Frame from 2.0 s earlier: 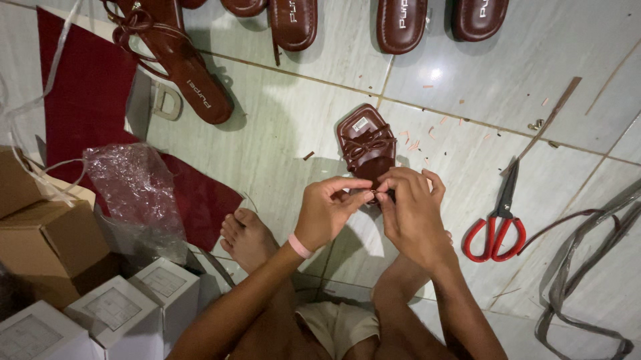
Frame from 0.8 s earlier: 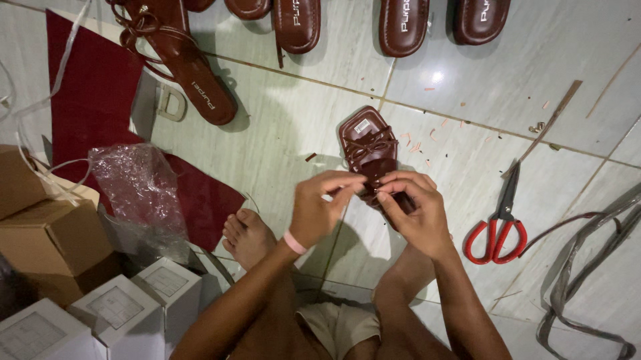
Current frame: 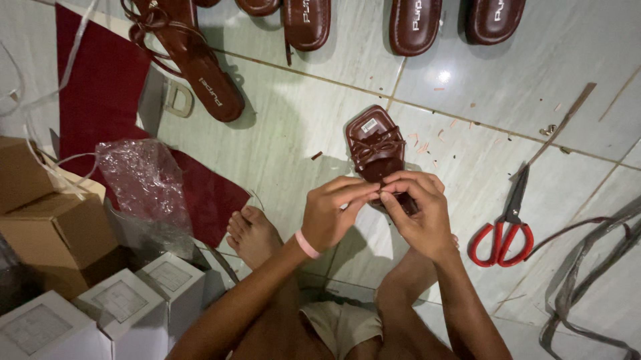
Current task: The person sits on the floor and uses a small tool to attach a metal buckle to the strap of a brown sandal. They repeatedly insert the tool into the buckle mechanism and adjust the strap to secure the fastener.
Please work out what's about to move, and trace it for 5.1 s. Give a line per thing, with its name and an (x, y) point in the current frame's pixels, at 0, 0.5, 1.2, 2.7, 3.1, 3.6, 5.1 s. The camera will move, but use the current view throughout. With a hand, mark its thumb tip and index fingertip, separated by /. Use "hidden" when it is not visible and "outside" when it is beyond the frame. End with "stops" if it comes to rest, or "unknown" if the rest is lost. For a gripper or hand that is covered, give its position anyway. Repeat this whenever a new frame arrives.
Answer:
small metal buckle: (381, 189) (382, 192) (380, 190) (376, 194) (377, 197) (380, 195) (380, 202)
left hand: (372, 198)/(376, 183) (368, 197)/(379, 187) (342, 187)/(338, 169) (366, 194)/(368, 183) (368, 197)/(371, 177) (372, 198)/(369, 189) (370, 204)/(373, 203)

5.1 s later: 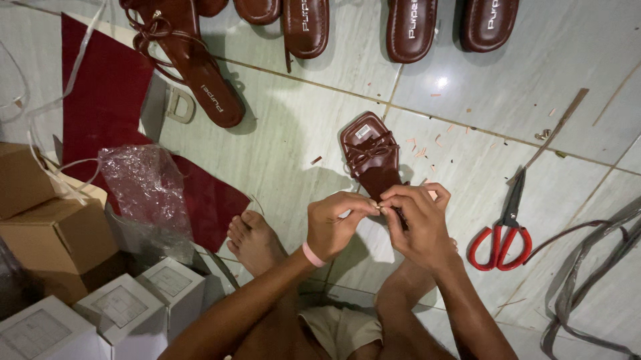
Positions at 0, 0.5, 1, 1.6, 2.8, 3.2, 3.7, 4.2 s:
left hand: (369, 208)/(372, 206) (369, 206)/(373, 196) (369, 205)/(368, 189) (367, 204)/(372, 192) (368, 198)/(372, 194) (369, 200)/(373, 197) (370, 204)/(374, 198) (371, 208)/(376, 203)

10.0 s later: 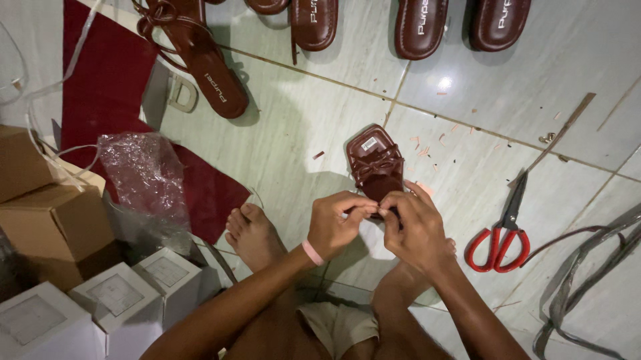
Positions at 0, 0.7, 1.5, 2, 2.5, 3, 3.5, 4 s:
brown strappy sandal: (381, 182) (384, 183) (381, 183) (382, 182) (389, 188) (389, 188) (386, 195) (360, 169)
left hand: (368, 207)/(373, 203) (371, 201)/(375, 194) (371, 204)/(373, 202) (373, 204)/(372, 205) (375, 210)/(378, 195) (378, 207)/(379, 201) (375, 202)/(379, 192) (321, 173)/(322, 157)
right hand: (390, 210)/(387, 205) (384, 212)/(386, 200) (385, 211)/(384, 206) (385, 210)/(383, 207) (396, 227)/(406, 182) (399, 217)/(401, 193) (424, 236)/(433, 197) (418, 216)/(413, 209)

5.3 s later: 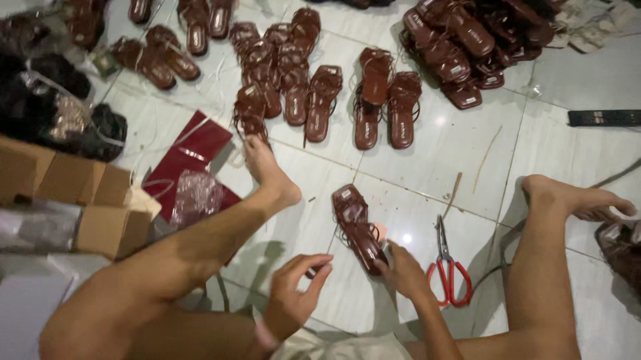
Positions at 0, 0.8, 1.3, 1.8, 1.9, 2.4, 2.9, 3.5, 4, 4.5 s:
brown strappy sandal: (360, 229) (354, 243) (353, 257) (355, 260) (354, 258) (350, 261) stops
small metal buckle: hidden hidden hidden hidden hidden (363, 275) (365, 283) (370, 290) stops
left hand: (327, 271)/(327, 262) (353, 252)/(358, 237) (358, 259)/(355, 260) (358, 262)/(356, 264) (358, 267)/(358, 266) (359, 276)/(360, 276) (356, 283)/(362, 282) (365, 292)/(368, 292) (365, 293)/(365, 291) (366, 290)/(365, 287)
right hand: (376, 264)/(384, 244) (452, 233)/(452, 230) (481, 220)/(485, 216) (457, 240)/(456, 237) (425, 256)/(425, 252) (375, 271)/(375, 266) (372, 284)/(371, 278) (379, 292)/(378, 287) (381, 299)/(382, 291) (381, 299)/(380, 292)

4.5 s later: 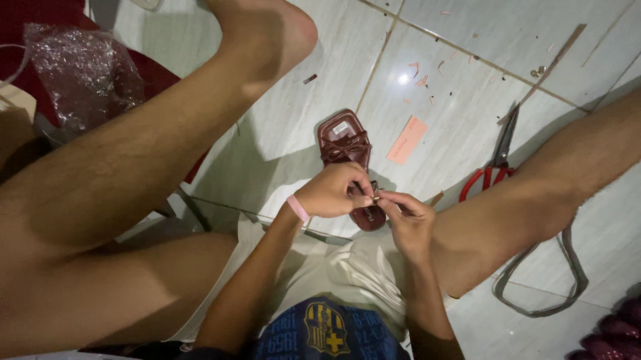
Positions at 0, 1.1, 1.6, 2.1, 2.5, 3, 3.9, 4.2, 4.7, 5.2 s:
brown strappy sandal: (351, 169) (350, 169) (350, 172) (349, 172) (347, 176) (346, 177) (346, 179) (345, 180) (343, 179) (350, 181)
left hand: (369, 203)/(368, 197) (370, 200)/(366, 191) (363, 207)/(359, 195) (363, 204)/(360, 195) (363, 204)/(361, 195) (363, 205)/(359, 196) (361, 205)/(359, 197) (363, 205)/(359, 197) (362, 206)/(361, 198) (364, 207)/(349, 183)

